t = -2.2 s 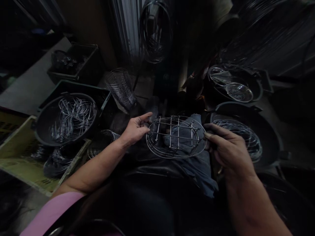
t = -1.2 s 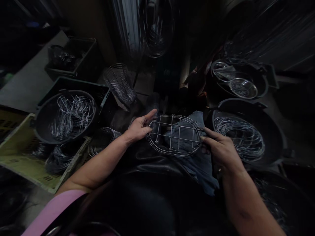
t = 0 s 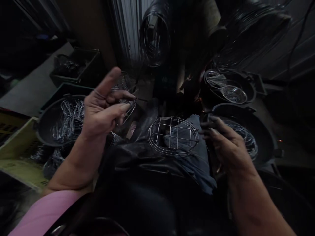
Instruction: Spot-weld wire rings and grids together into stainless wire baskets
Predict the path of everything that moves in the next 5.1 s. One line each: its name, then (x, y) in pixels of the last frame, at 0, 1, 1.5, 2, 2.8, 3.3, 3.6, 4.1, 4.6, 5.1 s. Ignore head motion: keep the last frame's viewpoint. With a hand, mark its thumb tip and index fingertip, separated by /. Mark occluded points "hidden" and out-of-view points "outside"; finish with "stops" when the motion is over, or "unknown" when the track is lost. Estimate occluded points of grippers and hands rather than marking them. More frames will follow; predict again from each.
oval wire basket: (173, 136) (174, 133) (175, 135) (174, 136) (183, 120) (178, 133) (177, 132) (178, 133) (180, 133) (176, 115)
bunch of short wire pieces: hidden hidden hidden hidden hidden hidden hidden (233, 189) (250, 159) (199, 130)
left hand: (130, 106)/(120, 72) (155, 124)/(154, 107) (160, 139)/(162, 114) (158, 146)/(161, 116) (175, 121)/(170, 103) (169, 132)/(168, 118) (169, 132)/(168, 118) (170, 132)/(168, 118) (171, 134)/(169, 119) (167, 122)/(170, 105)
right hand: (207, 131)/(208, 118) (199, 133)/(198, 126) (198, 139)/(200, 131) (197, 141)/(197, 134) (220, 156)/(217, 148) (228, 174)/(229, 175) (225, 174)/(226, 175) (237, 180)/(232, 180) (244, 156)/(246, 151) (197, 132)/(197, 121)

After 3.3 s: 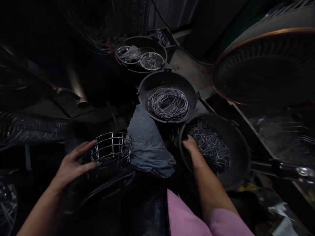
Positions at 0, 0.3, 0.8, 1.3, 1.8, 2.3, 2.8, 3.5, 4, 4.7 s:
oval wire basket: (111, 150) (110, 150) (110, 151) (108, 153) (79, 148) (74, 144) (60, 126) (51, 114) (52, 108) (55, 106)
bunch of short wire pieces: hidden hidden (187, 148) (174, 130) (106, 152) (90, 144) (77, 134) (68, 119) hidden hidden
left hand: (98, 159)/(93, 142) (97, 159)/(93, 142) (98, 160)/(93, 142) (99, 162)/(92, 144) (80, 159)/(71, 137) (77, 156)/(68, 135) (70, 142)/(58, 122) (68, 123)/(52, 105) (69, 115)/(53, 98) (64, 122)/(40, 99)
right hand: (181, 136)/(183, 136) (180, 138)/(181, 137) (186, 139)/(184, 141) (168, 132)/(170, 123) (104, 156)/(102, 141) (93, 150)/(85, 144) (81, 134)/(77, 136) (70, 116)/(67, 118) (68, 107)/(65, 110) (92, 139)/(83, 129)

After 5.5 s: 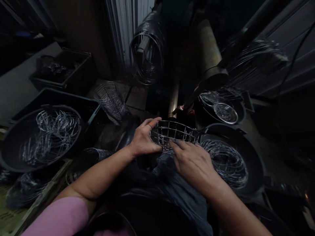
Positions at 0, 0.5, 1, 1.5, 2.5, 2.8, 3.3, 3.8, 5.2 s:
oval wire basket: (174, 136) (180, 127) (182, 120) (180, 117) (172, 130) (173, 141) (175, 133) (178, 123) (175, 112)
left hand: (162, 145)/(163, 119) (170, 137)/(167, 112) (172, 128)/(167, 104) (172, 121)/(168, 99) (165, 139)/(162, 112) (167, 152)/(168, 122) (168, 143)/(169, 117) (169, 133)/(168, 108) (168, 127)/(157, 104)
right hand: (177, 152)/(168, 141) (181, 136)/(175, 133) (182, 124)/(176, 122) (181, 117)/(177, 114) (188, 182)/(187, 175) (172, 154)/(168, 151) (179, 146)/(172, 140) (182, 131)/(174, 128) (191, 170)/(185, 163)

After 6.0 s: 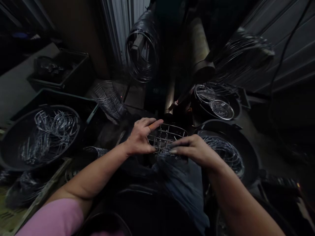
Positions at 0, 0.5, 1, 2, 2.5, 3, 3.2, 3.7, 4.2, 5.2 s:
oval wire basket: (168, 140) (169, 127) (171, 115) (168, 109) (167, 106) (164, 107) (164, 107) (162, 136) (172, 127) (176, 114)
left hand: (158, 147)/(162, 121) (160, 136)/(161, 110) (162, 122)/(160, 98) unknown
right hand: (170, 152)/(169, 153) (174, 137)/(167, 134) (175, 119)/(170, 118) (177, 128)/(175, 118) (173, 152)/(173, 148) (184, 166)/(182, 162) (184, 170)/(183, 167) (158, 145)/(157, 148) (172, 138)/(165, 134) (177, 117)/(172, 116)

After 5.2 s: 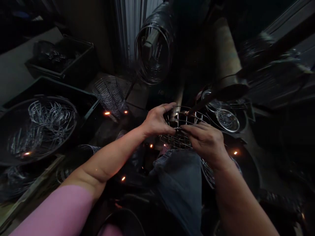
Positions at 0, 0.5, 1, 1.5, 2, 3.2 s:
oval wire basket: (185, 126) (183, 122) (182, 116) (181, 116) (170, 146) (181, 127)
bunch of short wire pieces: hidden hidden (194, 195) (198, 203) hidden hidden
left hand: (175, 132)/(177, 104) (176, 124)/(176, 98) (172, 129)/(160, 100) (172, 127)/(158, 106) (166, 157)/(167, 126) (176, 131)/(181, 105)
right hand: (186, 129)/(179, 127) (192, 124)/(187, 117) (190, 198)/(186, 178) (198, 196)/(193, 193) (173, 176)/(169, 170) (186, 133)/(179, 130)

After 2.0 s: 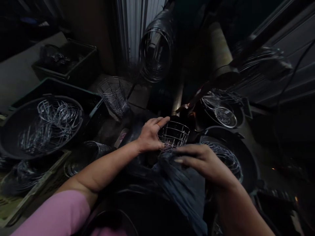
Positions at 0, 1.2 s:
oval wire basket: (173, 135) (182, 118)
left hand: (169, 145)/(169, 118) (177, 123)/(182, 99)
right hand: (177, 158)/(172, 153) (187, 123)/(181, 121)

